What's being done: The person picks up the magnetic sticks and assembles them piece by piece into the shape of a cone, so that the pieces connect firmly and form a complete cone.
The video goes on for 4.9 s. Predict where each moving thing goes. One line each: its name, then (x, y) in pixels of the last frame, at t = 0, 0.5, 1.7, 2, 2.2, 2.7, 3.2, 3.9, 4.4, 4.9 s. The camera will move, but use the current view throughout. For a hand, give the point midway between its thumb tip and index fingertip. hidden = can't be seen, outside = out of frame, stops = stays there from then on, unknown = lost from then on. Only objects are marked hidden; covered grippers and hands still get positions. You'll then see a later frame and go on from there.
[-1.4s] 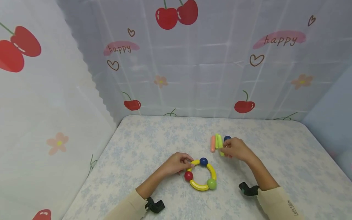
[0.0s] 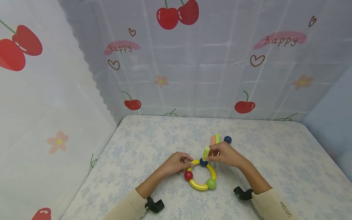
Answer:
yellow magnetic ring with three balls: (201, 175) (202, 175) (195, 172) (194, 173) (194, 173) (197, 173) stops
light green magnetic stick: (206, 154) (206, 154) (210, 166) (207, 170) (207, 172) (207, 176) stops
right hand: (208, 159) (210, 161) (213, 170) (213, 173) (213, 175) (215, 177) (218, 143) stops

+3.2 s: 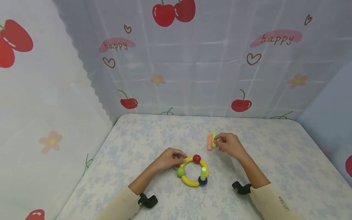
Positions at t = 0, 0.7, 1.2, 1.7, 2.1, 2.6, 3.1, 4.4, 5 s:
light green magnetic stick: (214, 140) (214, 140) (214, 139) (213, 138) (210, 137) (204, 140) (200, 143) (198, 151) (198, 151)
right hand: (215, 141) (215, 140) (216, 142) (216, 141) (212, 141) (206, 145) (202, 149) (198, 155) (201, 158)

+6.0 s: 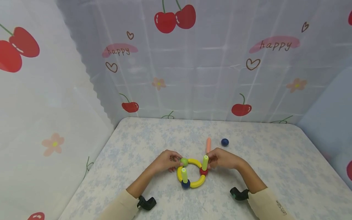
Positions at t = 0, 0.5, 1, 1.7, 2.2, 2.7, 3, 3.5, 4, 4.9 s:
light green magnetic stick: (205, 163) (205, 167) (205, 172) stops
pink magnetic stick: (208, 145) (208, 145) (208, 145) (208, 145) (207, 146) (207, 146) (207, 146) (204, 146) (201, 145) (198, 145)
right hand: (207, 167) (206, 172) (207, 176) (208, 163) (210, 143) (209, 148) (209, 147) (207, 148) (204, 148) (199, 149)

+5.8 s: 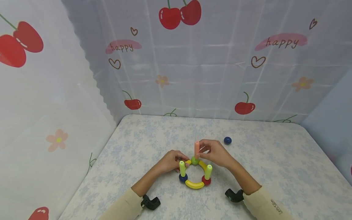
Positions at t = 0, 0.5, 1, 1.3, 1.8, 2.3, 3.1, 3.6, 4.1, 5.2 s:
dark blue magnetic ball: (228, 141) (228, 141) (228, 141) (228, 141) (228, 141) (228, 141) (224, 140) (218, 138) (212, 138) (200, 142)
right hand: (197, 152) (196, 155) (204, 148) (213, 141) (224, 136) (226, 141) (224, 141) (218, 138) (213, 138) (202, 142)

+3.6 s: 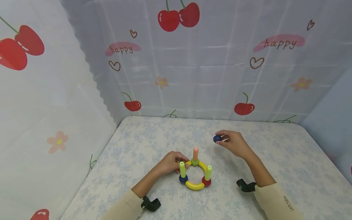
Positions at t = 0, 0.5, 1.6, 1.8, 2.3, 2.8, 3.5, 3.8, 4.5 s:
dark blue magnetic ball: (217, 139) (212, 138) (200, 142) (198, 144) (197, 145) (197, 145) (193, 155) stops
left hand: (191, 164) (191, 164) (191, 164) (191, 164) (186, 162) (184, 171) (190, 169) stops
right hand: (218, 139) (213, 139) (202, 143) (200, 145) (199, 146) (199, 145) (195, 155) (197, 155) (203, 171)

